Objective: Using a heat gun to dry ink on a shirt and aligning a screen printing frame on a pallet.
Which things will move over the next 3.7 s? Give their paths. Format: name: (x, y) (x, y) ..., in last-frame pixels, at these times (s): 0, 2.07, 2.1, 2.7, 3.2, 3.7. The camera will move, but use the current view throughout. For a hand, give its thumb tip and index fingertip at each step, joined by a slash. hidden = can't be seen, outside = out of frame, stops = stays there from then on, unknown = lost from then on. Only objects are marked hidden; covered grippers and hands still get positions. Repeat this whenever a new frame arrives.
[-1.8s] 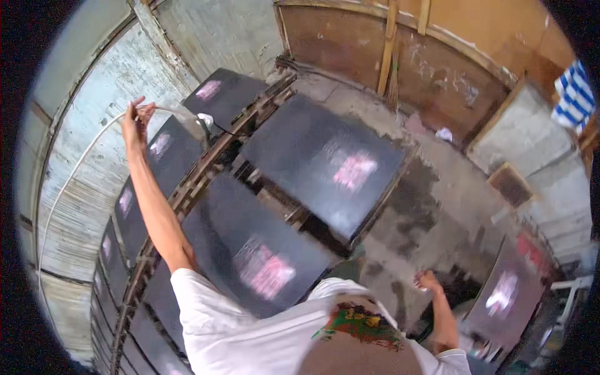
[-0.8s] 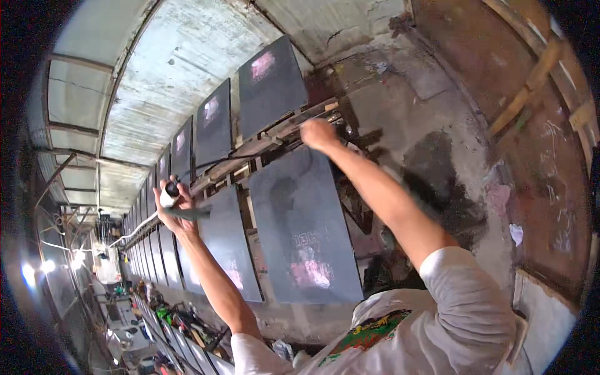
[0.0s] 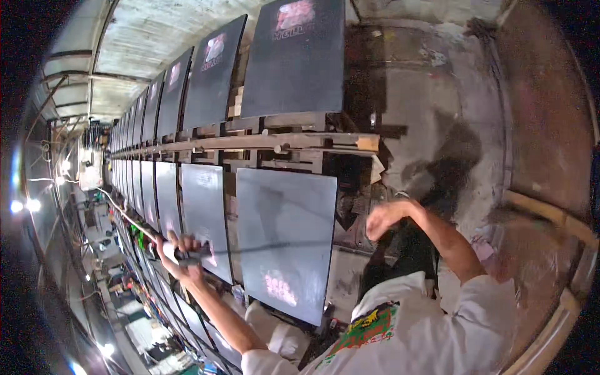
black heat gun: hidden (328, 279) (317, 280) (155, 263) (126, 250) (141, 237)
white extension cord with socket: (136, 225) (179, 348) (178, 348) (168, 315) (146, 266) (138, 225)
left hand: (155, 237)/(170, 237) (217, 364)/(197, 351) (213, 365)/(196, 352) (192, 348)/(193, 345) (161, 294)/(164, 291) (118, 226)/(122, 219)
right hand: (367, 226)/(372, 222) (336, 291)/(344, 284) (324, 291)/(331, 283) (150, 264)/(156, 265) (134, 259)/(133, 257) (145, 247)/(146, 246)

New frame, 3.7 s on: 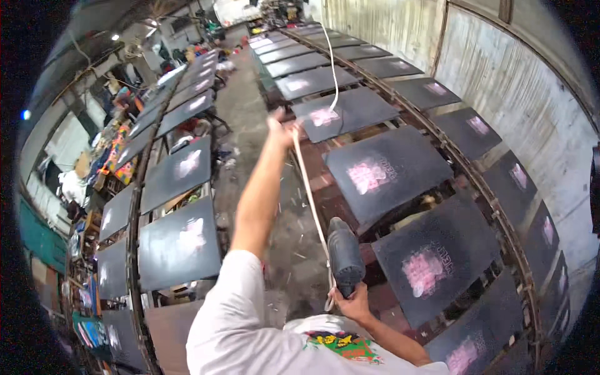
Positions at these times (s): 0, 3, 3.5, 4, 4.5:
black heat gun: (345, 258) (248, 26) (258, 32) (262, 39) (260, 39)
white extension cord with socket: (306, 183) hidden (244, 18) (243, 28) (238, 33)
right hand: (329, 289)/(332, 291) (246, 30)/(247, 29) (257, 34)/(255, 34) (260, 40)/(258, 41) (258, 38)/(258, 41)

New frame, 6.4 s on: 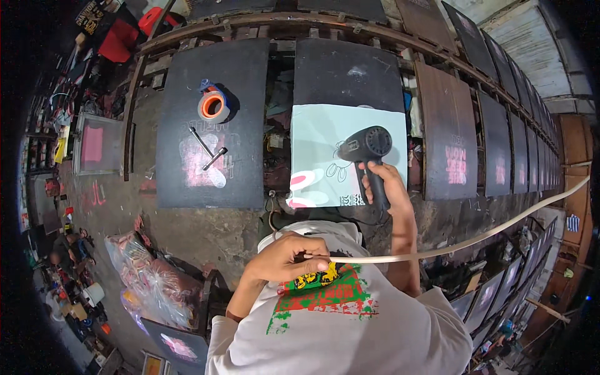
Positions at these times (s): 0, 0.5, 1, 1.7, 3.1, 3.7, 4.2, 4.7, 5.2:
black heat gun: (367, 148) (398, 156) (354, 161) (379, 167) (353, 178) (378, 183) (392, 185) (395, 179) (399, 168)
white extension cord with socket: (412, 256) (416, 252) (413, 255) (415, 249) (414, 253) (418, 250) (422, 246) (421, 246) (424, 239)
left hand: (328, 267)/(321, 263) (330, 264)/(322, 262) (328, 266)/(320, 264) (331, 261)/(321, 261) (331, 264)/(320, 262) (332, 264)/(322, 262) (334, 262)/(324, 260) (335, 260)/(324, 259) (336, 253)/(327, 252)
right hand: (371, 162)/(362, 167) (397, 168)/(388, 171) (359, 176)/(350, 180) (379, 182)/(369, 184) (358, 195)/(350, 198) (379, 200)/(370, 199) (396, 199)/(386, 199) (399, 194)/(388, 195) (401, 183)/(390, 184)

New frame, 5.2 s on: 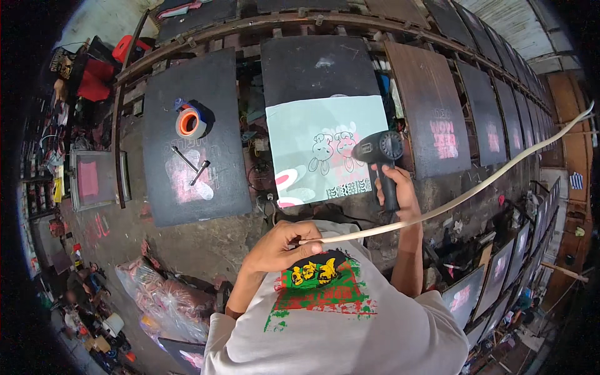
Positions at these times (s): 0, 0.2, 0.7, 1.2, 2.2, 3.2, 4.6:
black heat gun: (380, 151) (375, 150) (362, 143) (367, 128) (376, 130) (387, 153) (348, 170)
white extension cord with socket: (412, 220) (412, 218) (407, 212) (404, 211) (407, 211) (414, 216) (374, 238)
left hand: (322, 247)/(314, 247) (320, 244)/(312, 245) (314, 238)/(307, 240) (312, 236)/(304, 238) (315, 237)/(304, 240) (320, 246)/(312, 247) (292, 259)/(287, 258)
right hand: (384, 167)/(374, 169) (379, 164)/(370, 167) (372, 156)/(362, 160) (372, 142)/(361, 147) (377, 147)/(366, 150) (387, 168)/(378, 171) (346, 190)/(340, 191)

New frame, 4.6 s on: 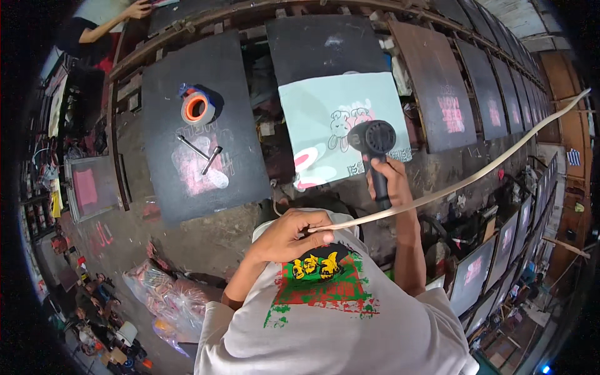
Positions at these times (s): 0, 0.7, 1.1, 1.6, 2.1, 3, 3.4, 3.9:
black heat gun: (373, 142) (367, 135) (360, 129) (367, 111) (366, 99) (371, 102) (372, 101) (363, 112)
white extension cord with socket: (412, 204) (386, 222) (389, 215) (393, 206) (397, 196) (401, 191) stops
left hand: (332, 236)/(324, 236) (319, 241)/(311, 243) (323, 236)/(314, 239) (322, 229)/(315, 234) (323, 221)/(316, 226) (326, 214)/(318, 220) stops
right hand: (373, 161)/(365, 164) (373, 151)/(367, 162) (372, 143)/(364, 151) (375, 126)/(362, 131) (374, 113)/(362, 118) (380, 115)/(367, 119) (380, 114)/(366, 117) (374, 128)/(364, 133)

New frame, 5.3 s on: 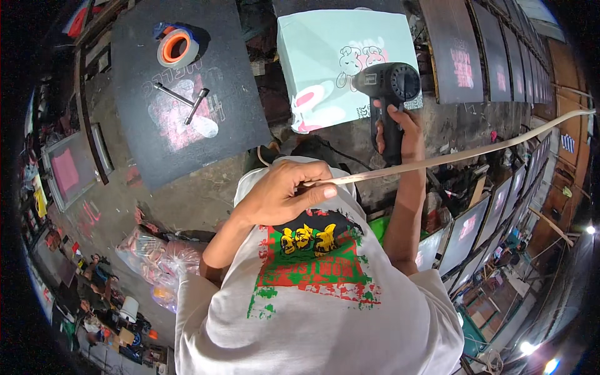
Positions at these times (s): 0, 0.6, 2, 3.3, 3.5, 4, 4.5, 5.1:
black heat gun: (387, 86) (388, 98) (382, 47) (431, 231) (440, 246) (477, 246) (492, 253) (504, 236)
white extension cord with socket: (417, 165) (409, 173) (434, 153) (470, 198) (487, 211) (538, 209) (542, 212) (550, 200)
left hand: (334, 190)/(318, 192) (327, 201)/(314, 198) (351, 176)/(339, 181) (422, 235)/(403, 234) (450, 238)/(437, 238) (506, 228)/(508, 222) (522, 217)/(526, 216) (536, 204)/(538, 203)
right hand: (391, 106)/(381, 109) (395, 118)/(384, 119) (398, 63)/(377, 66) (423, 233)/(418, 228) (431, 246)/(426, 243) (471, 243)/(472, 241) (490, 245)/(492, 244) (499, 234)/(500, 231)

